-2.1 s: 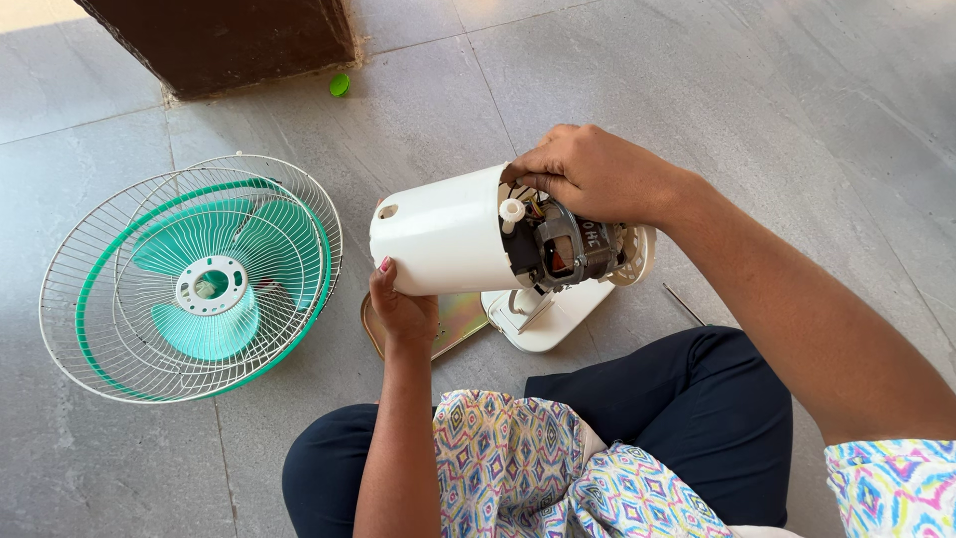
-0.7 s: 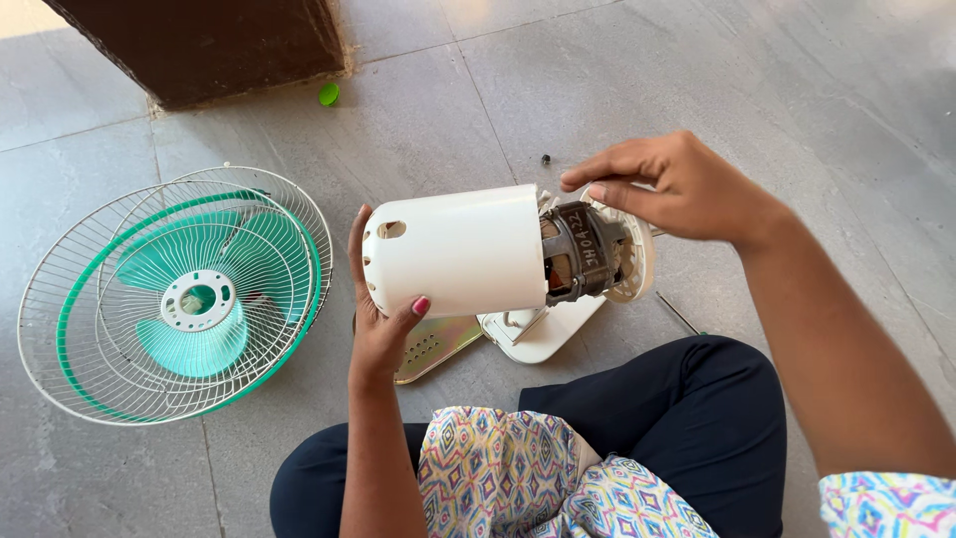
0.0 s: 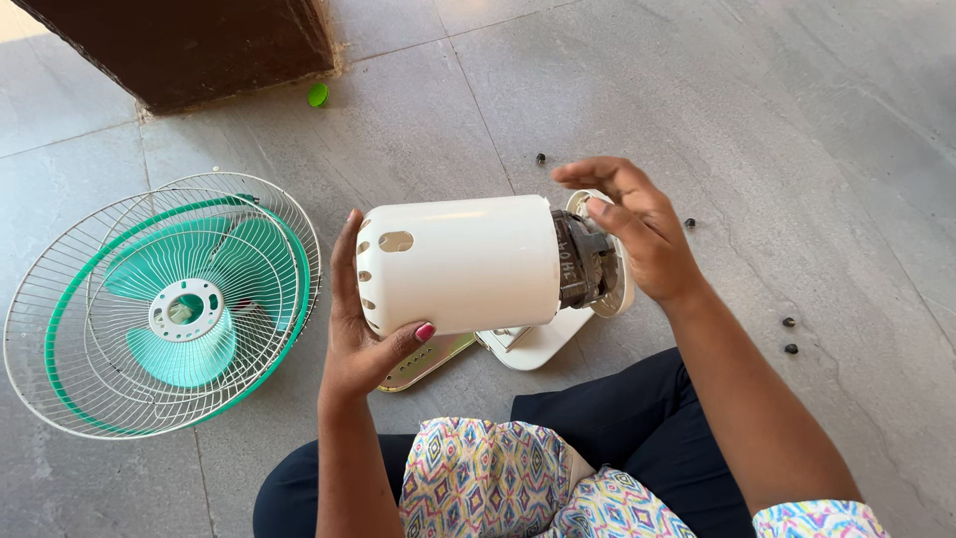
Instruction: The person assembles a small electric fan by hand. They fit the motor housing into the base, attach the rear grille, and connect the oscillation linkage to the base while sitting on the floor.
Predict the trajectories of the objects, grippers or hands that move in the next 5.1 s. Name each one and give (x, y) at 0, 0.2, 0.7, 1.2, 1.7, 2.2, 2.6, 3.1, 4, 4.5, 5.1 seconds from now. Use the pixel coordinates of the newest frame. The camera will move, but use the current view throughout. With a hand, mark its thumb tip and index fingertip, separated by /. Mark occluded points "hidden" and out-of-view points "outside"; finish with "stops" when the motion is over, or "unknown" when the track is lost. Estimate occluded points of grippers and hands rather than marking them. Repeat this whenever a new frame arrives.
white plastic motor cover: (459, 265) (455, 260) (461, 267) (463, 273) (465, 274) (473, 269) (471, 270) (463, 276) (464, 275) (473, 268) (508, 274)
fan motor on white stand: (589, 262) (589, 262) (592, 255) (587, 250) (587, 250) (589, 244) (584, 242) (569, 232) (570, 235) (579, 238) (593, 244)
left hand: (435, 329)/(356, 216) (427, 312)/(351, 215) (442, 328)/(336, 227) (451, 341)/(330, 248) (457, 354)/(336, 262) (464, 348)/(344, 260) (464, 358)/(347, 257) (450, 354)/(345, 248) (457, 360)/(346, 246) (453, 360)/(350, 253) (493, 363)/(383, 243)
right hand: (595, 205)/(570, 178) (627, 216)/(608, 185) (664, 262)/(613, 198) (667, 259)/(614, 196) (669, 262)/(618, 196) (663, 260)/(617, 197) (657, 277)/(645, 224) (577, 328)/(550, 302) (569, 339)/(546, 299) (584, 340)/(552, 300) (584, 337)/(541, 302)

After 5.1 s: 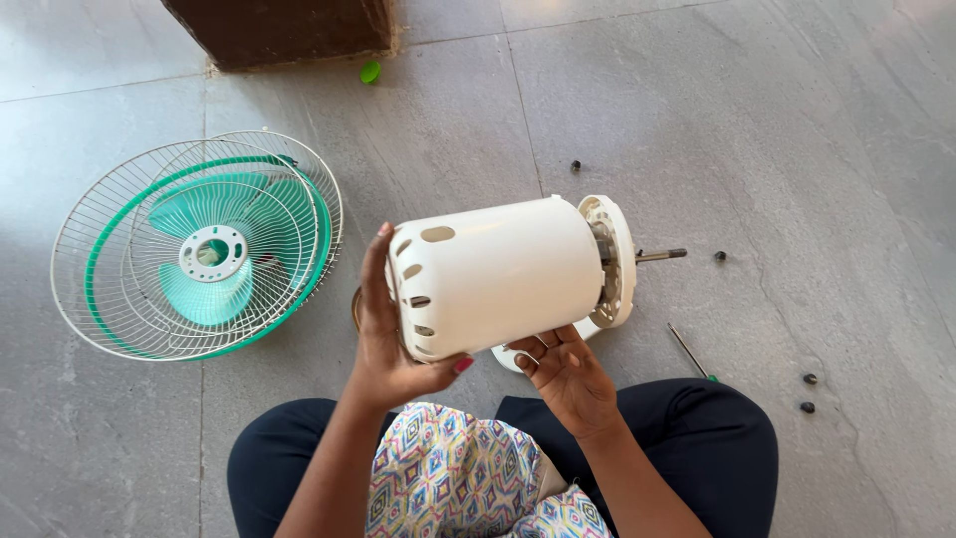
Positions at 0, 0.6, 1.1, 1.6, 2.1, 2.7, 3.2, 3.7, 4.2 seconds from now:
white plastic motor cover: (496, 276) (505, 293) (496, 282) (497, 282) (483, 266) (467, 248) (468, 237) (493, 246) (494, 238)
fan motor on white stand: (605, 265) (611, 265) (611, 253) (616, 253) (605, 256) (598, 257) (588, 254) (600, 253) (601, 250)
left hand: (466, 358)/(383, 226) (482, 384)/(404, 257) (481, 371)/(387, 244) (481, 371)/(389, 244) (450, 345)/(363, 235) (396, 329)/(389, 250) (397, 307)/(385, 244) (476, 321)/(389, 233) (471, 309)/(394, 223)
right hand: (571, 353)/(537, 311) (581, 350)/(551, 322) (584, 345)/(553, 323) (585, 341)/(550, 310) (586, 350)/(541, 309) (585, 353)/(544, 301) (554, 335)/(546, 309) (544, 337)/(539, 322) (545, 336)/(540, 319)

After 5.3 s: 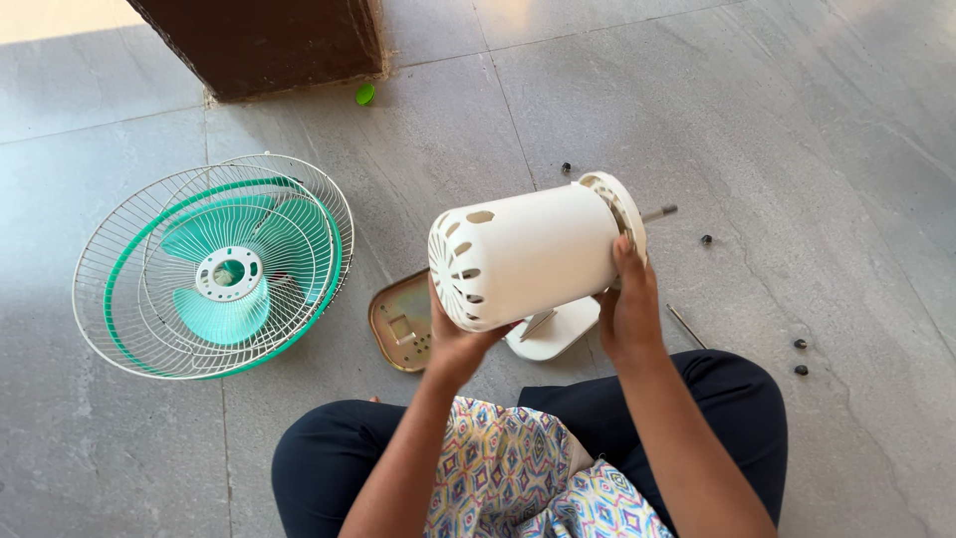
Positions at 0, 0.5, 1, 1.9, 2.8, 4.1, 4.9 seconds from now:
white plastic motor cover: (526, 256) (552, 274) (555, 272) (552, 262) (561, 253) (534, 258) (526, 245)
fan motor on white stand: (614, 224) (542, 178) (560, 177) (548, 174) (577, 168) (531, 176) (531, 174)
brass-coloured metal base plate: (418, 317) (440, 353) (450, 361) stops
left hand: (517, 319)/(461, 261) (578, 363)/(555, 329) (558, 358)/(490, 305) (562, 361)/(501, 242) (572, 351)/(495, 238) (549, 334)/(484, 260) (537, 308)/(473, 252)
right hand: (625, 244)/(603, 226) (580, 184)/(549, 198) (609, 211)/(594, 186) (556, 348)/(604, 249) (596, 345)/(608, 246) (529, 330)/(518, 301) (521, 342)/(510, 315)

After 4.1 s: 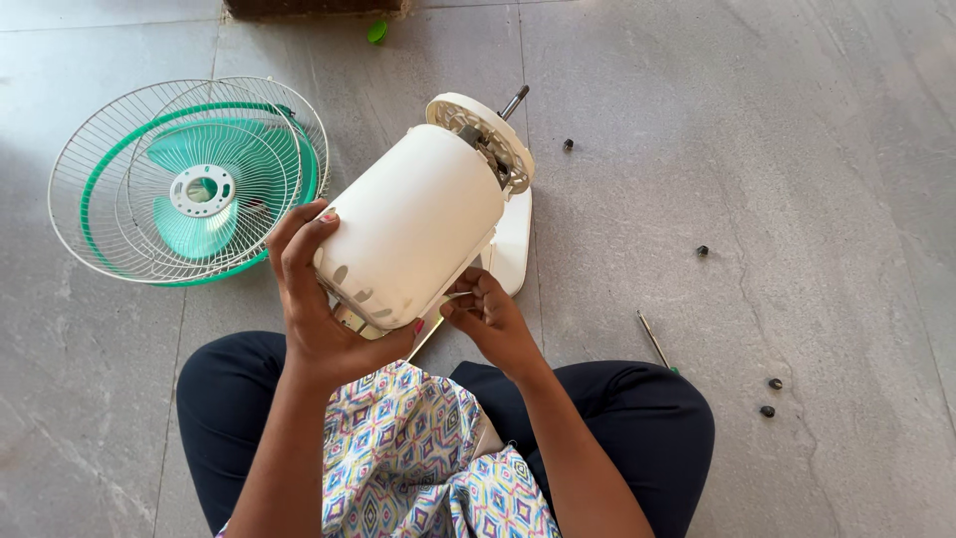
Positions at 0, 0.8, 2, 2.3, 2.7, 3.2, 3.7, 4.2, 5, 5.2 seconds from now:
white plastic motor cover: (406, 227) (407, 216) (388, 220) (380, 223) (374, 222) (363, 217) (343, 224) (328, 236) (370, 220) (391, 221)
fan motor on white stand: (482, 146) (482, 144) (477, 148) (478, 150) (472, 147) (460, 144) (430, 131) (489, 132) (512, 123) (519, 129)
left hand: (419, 311)/(332, 216) (421, 283)/(325, 206) (415, 286)/(308, 206) (420, 290)/(311, 207) (418, 291)/(311, 211) (411, 288)/(301, 205) (434, 309)/(291, 225) (402, 340)/(303, 243) (362, 321)/(317, 219) (384, 315)/(339, 219)
right hand: (446, 307)/(450, 275) (435, 317)/(436, 288) (512, 340)/(526, 310) (482, 315)/(494, 286) (488, 311)/(501, 278) (525, 318)/(537, 278) (586, 339)/(584, 271) (467, 300)/(471, 262) (443, 250)/(465, 220) (442, 254)/(463, 221)

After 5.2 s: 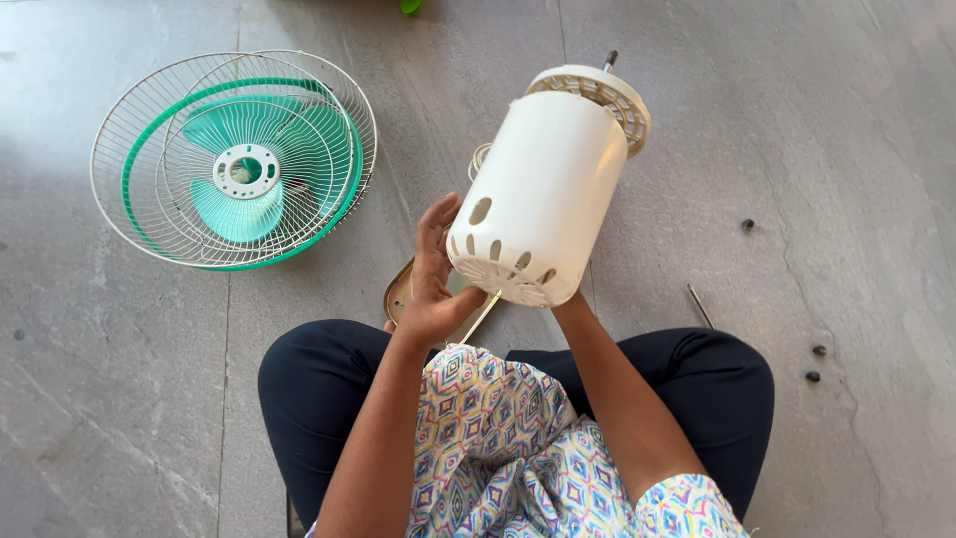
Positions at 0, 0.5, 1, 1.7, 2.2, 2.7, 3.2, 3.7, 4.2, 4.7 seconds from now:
white plastic motor cover: (539, 196) (545, 194) (545, 194) (545, 194) (545, 194) (531, 183) (529, 225) (519, 204) (493, 165) (489, 170)
fan motor on white stand: (593, 108) (590, 111) (580, 108) (569, 102) (569, 121) (580, 110) (582, 139) (577, 123) (564, 92) (554, 96)
left hand: (494, 290)/(449, 197) (482, 252)/(450, 211) (452, 250)/(444, 210) (439, 319)/(392, 265) (468, 280)/(449, 259) (449, 162)/(476, 152) (494, 230)/(514, 231) (471, 200)/(503, 189) (449, 193)/(484, 140) (479, 189)/(493, 132)
right hand: (511, 232)/(531, 200) (515, 238)/(535, 201) (532, 254)/(557, 205) (543, 249)/(550, 195) (541, 245)/(546, 200) (542, 257)/(602, 184) (512, 263)/(566, 213) (550, 276)/(615, 210) (487, 275)/(577, 188) (504, 270)/(586, 180)

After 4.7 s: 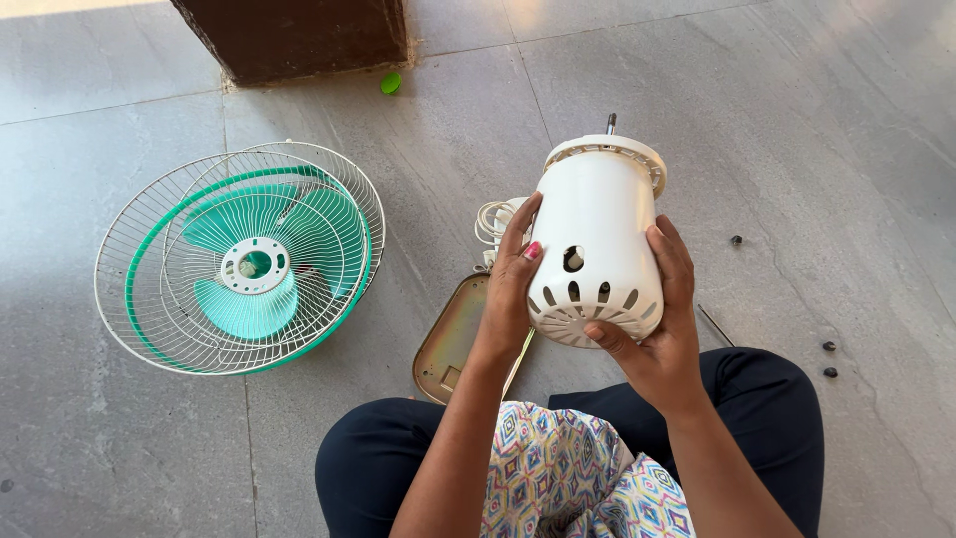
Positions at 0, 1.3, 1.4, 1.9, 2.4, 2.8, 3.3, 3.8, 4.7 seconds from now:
white plastic motor cover: (596, 247) (618, 238) (621, 236) (627, 233) (629, 228) (634, 231) (636, 226) (635, 224) (643, 220)
left hand: (540, 253)/(537, 196) (593, 298)/(600, 254) (590, 297)/(595, 255) (593, 312)/(591, 262) (603, 315)/(591, 259) (605, 307)/(593, 256) (616, 326)/(588, 237) (639, 334)/(612, 249) (642, 321)/(623, 265)
right hand: (587, 329)/(654, 235) (637, 320)/(675, 243) (637, 320)/(674, 242) (635, 332)/(667, 252) (634, 331)/(667, 254) (648, 324)/(679, 259) (647, 319)/(679, 257) (661, 320)/(686, 260) (678, 308)/(694, 251)

